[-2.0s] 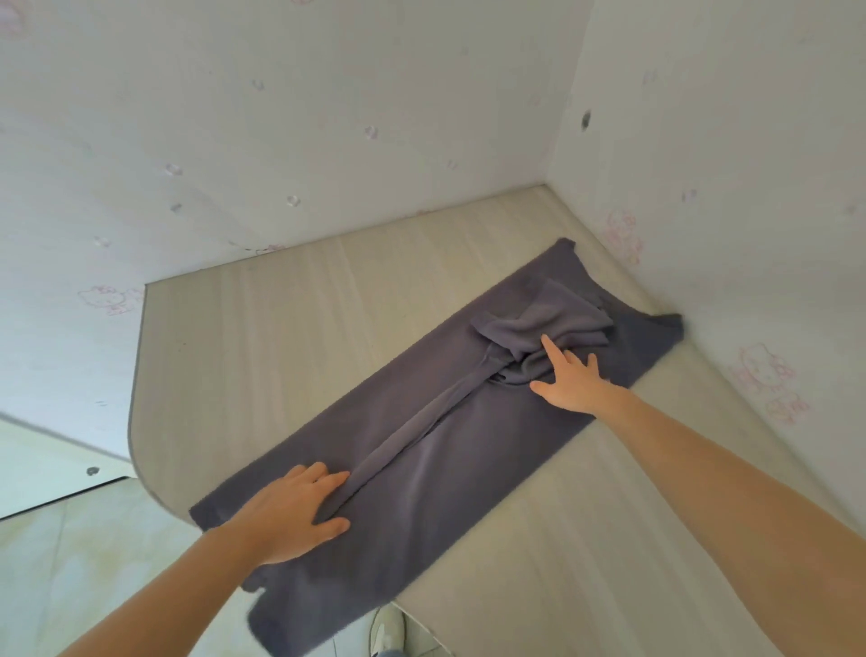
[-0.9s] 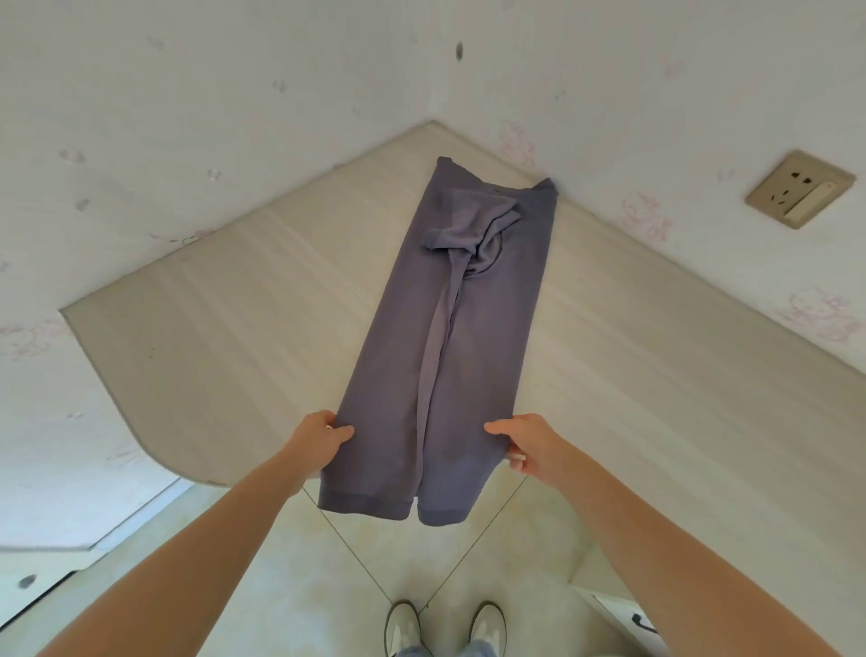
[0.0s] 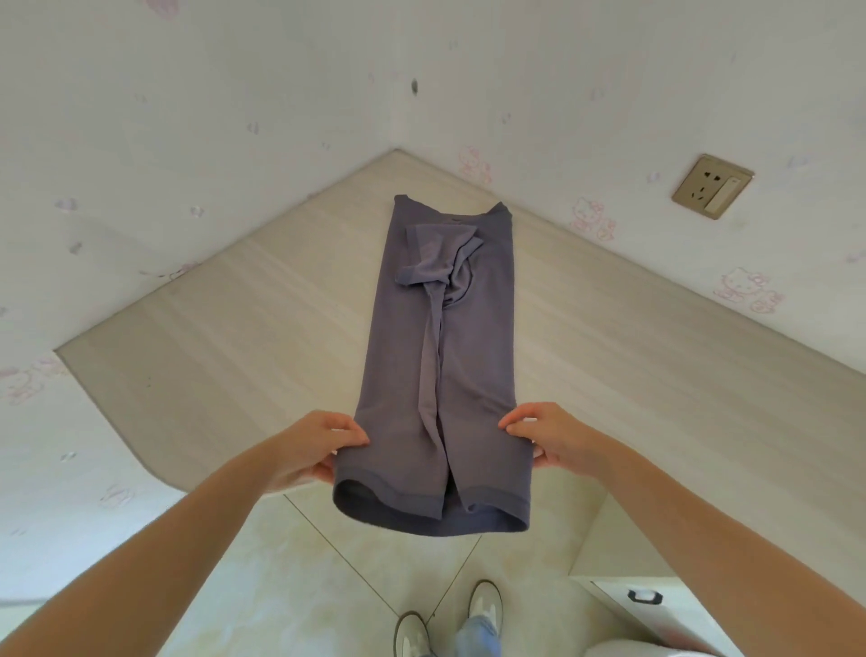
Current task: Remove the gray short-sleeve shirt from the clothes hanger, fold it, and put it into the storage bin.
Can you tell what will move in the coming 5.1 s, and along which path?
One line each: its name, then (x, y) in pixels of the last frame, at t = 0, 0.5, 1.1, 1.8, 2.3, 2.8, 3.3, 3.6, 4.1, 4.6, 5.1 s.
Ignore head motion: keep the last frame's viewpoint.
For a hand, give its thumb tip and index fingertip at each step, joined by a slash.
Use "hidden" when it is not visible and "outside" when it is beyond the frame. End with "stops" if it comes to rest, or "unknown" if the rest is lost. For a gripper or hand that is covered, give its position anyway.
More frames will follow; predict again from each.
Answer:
gray short-sleeve shirt: (440, 359) (451, 295) (452, 298) (451, 302) (449, 317) (450, 325) (445, 326) (445, 328) (445, 332) (482, 378) (681, 537)
left hand: (369, 442)/(369, 450) (383, 374)/(364, 364) (385, 368)/(378, 357) (371, 391)/(383, 363) (361, 376)/(362, 372) (381, 257)/(382, 271) (390, 261)/(387, 255) (395, 283)/(383, 265) (400, 322)/(395, 326) (427, 341)/(434, 337) (608, 461)/(618, 462)
right hand: (507, 430)/(500, 424) (523, 363)/(522, 366) (517, 375)/(514, 371) (526, 378)/(535, 363) (545, 356)/(539, 365) (536, 262)/(530, 275) (510, 261)/(508, 264) (513, 276)/(514, 278) (503, 327)/(503, 333) (567, 390)/(548, 382) (812, 612)/(791, 585)

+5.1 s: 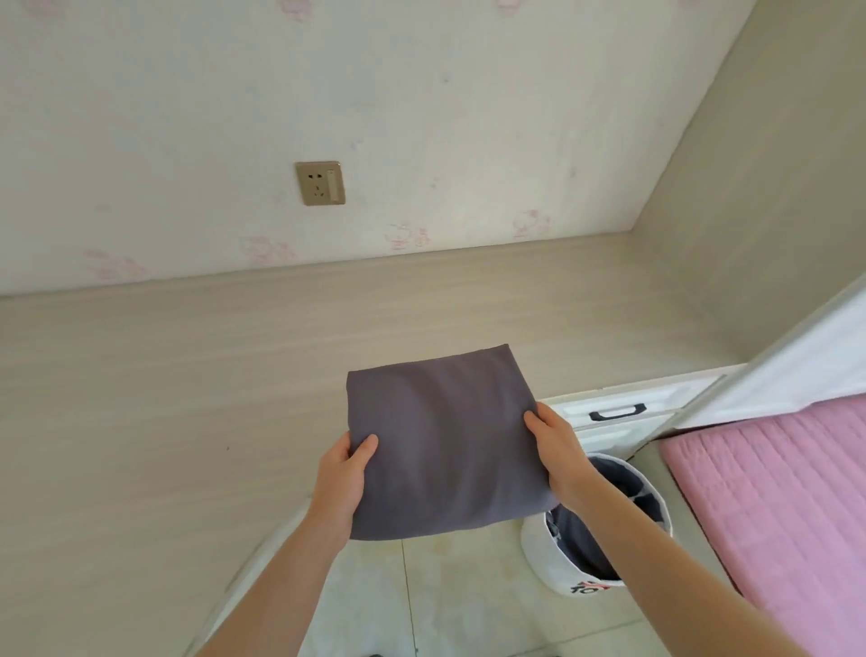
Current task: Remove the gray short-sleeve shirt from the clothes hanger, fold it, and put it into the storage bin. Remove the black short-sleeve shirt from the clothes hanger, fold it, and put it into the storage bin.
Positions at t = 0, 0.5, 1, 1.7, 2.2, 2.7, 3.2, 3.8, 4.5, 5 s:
gray short-sleeve shirt: (444, 444) (658, 457) (648, 498) (602, 513) (587, 519) (606, 514) (653, 530) (653, 530) hidden hidden
left hand: (374, 437)/(382, 430) (590, 439)/(594, 434) (607, 482)/(615, 476) (570, 525)/(590, 495) (551, 534)/(569, 497) (583, 515)/(588, 497) (705, 501)/(709, 497) outside unknown
right hand: (528, 416)/(510, 412) (723, 446)/(704, 434) (700, 501)/(688, 507) (622, 541)/(624, 499) (613, 552)/(612, 511) (630, 540)/(626, 520) (762, 537)/(755, 526) outside unknown

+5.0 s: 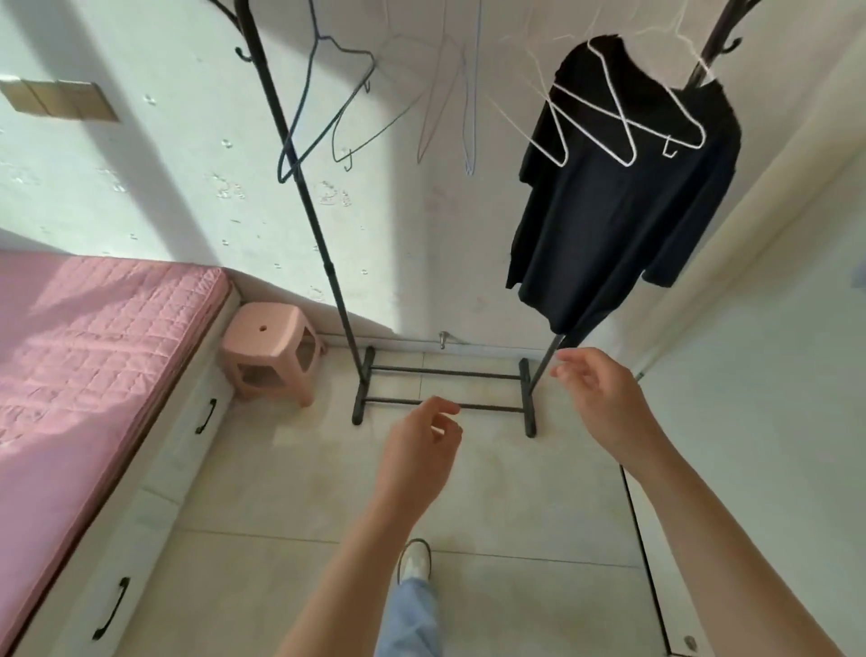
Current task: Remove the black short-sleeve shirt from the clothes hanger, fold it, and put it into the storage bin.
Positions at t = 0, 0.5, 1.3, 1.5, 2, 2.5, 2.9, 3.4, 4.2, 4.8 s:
black short-sleeve shirt: (616, 196) (616, 196) (616, 196) (613, 183) (609, 188) (681, 196) (727, 270) (707, 250) (685, 250) (594, 262)
white wire hanger: (670, 47) (670, 47) (670, 47) (673, 38) (673, 32) outside (806, 77) (843, 103) (805, 71) (700, 50)
left hand: (450, 424)/(463, 411) (579, 258)/(591, 251) (747, 135)/(733, 102) (749, 135)/(720, 94) (734, 132)/(699, 97) (748, 83)/(720, 89) (714, 89)/(699, 86) (659, 89)/(657, 76) (661, 111)/(669, 113) (668, 120)/(677, 125)
right hand: (561, 365)/(552, 355) (661, 174)/(653, 167) (730, 37)/(721, 32) (715, 40)/(708, 33) (697, 37)/(682, 43) outside/(784, 2) (840, 48)/(813, 75) outside/(858, 100) outside/(839, 68) outside

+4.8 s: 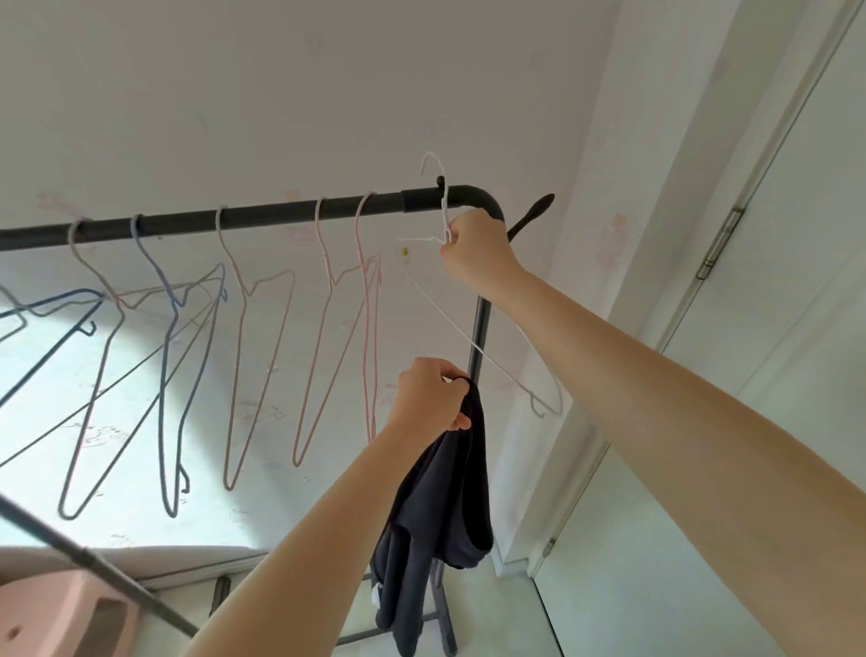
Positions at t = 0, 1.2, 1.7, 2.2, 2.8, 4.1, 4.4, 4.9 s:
black short-sleeve shirt: (436, 508) (444, 547) (415, 588) outside hidden hidden hidden hidden
white wire hanger: (467, 291) (430, 304) (430, 304) (430, 304) hidden hidden hidden hidden
left hand: (450, 383)/(465, 382) (422, 394)/(440, 397) (341, 468)/(369, 464) unknown
right hand: (455, 243)/(458, 247) (499, 408)/(511, 408) (507, 558)/(515, 558) outside unknown

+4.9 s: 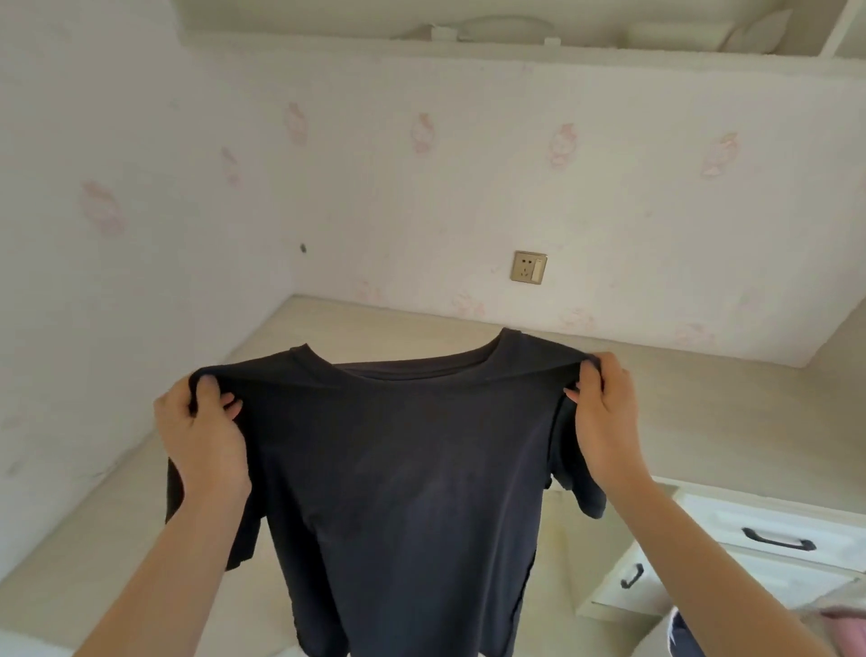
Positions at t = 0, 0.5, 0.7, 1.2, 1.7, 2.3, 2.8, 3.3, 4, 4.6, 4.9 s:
black short-sleeve shirt: (406, 494) (374, 408) (371, 402) (351, 376) (354, 374) (352, 378) (359, 373) (362, 378) (350, 373) (328, 391) (334, 393)
left hand: (201, 379)/(220, 377) (268, 381)/(274, 382) (276, 370)/(277, 374) (327, 364)/(297, 348) (320, 372)/(311, 346) (438, 406)/(424, 392) (381, 457)/(381, 435) (374, 481)/(364, 469) (301, 494)/(301, 496) (289, 480)/(278, 500) (273, 491)/(279, 508)
right hand: (592, 364)/(568, 368) (446, 323)/(438, 330) (435, 320)/(431, 331) (388, 349)/(393, 342) (401, 357)/(401, 344) (440, 346)/(434, 342) (459, 351)/(467, 356) (453, 355)/(458, 358) (401, 305)/(396, 305) (400, 340)/(396, 322) (409, 344)/(396, 333)

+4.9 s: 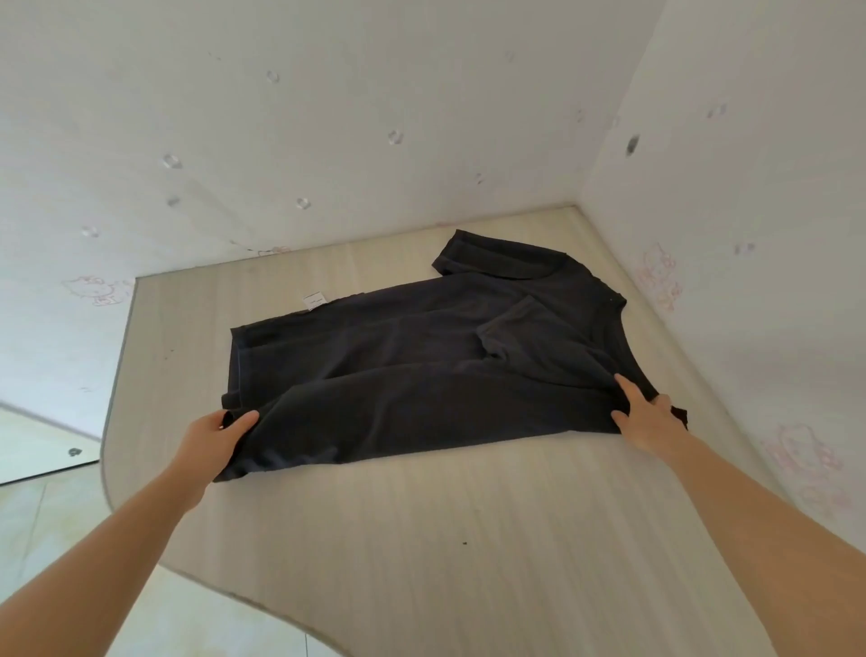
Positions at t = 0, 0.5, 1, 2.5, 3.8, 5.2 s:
black short-sleeve shirt: (433, 373) (434, 392) (424, 388) (438, 389) (432, 425) (456, 465)
left hand: (255, 409)/(253, 427) (260, 442)/(236, 414) (210, 420)/(219, 400) (281, 290)/(288, 293) (269, 409)/(271, 415) (325, 497)/(324, 489)
right hand: (614, 408)/(621, 373) (552, 416)/(562, 383) (516, 430)/(521, 387) (599, 267)/(593, 280) (610, 440)/(614, 460) (513, 487)/(548, 466)

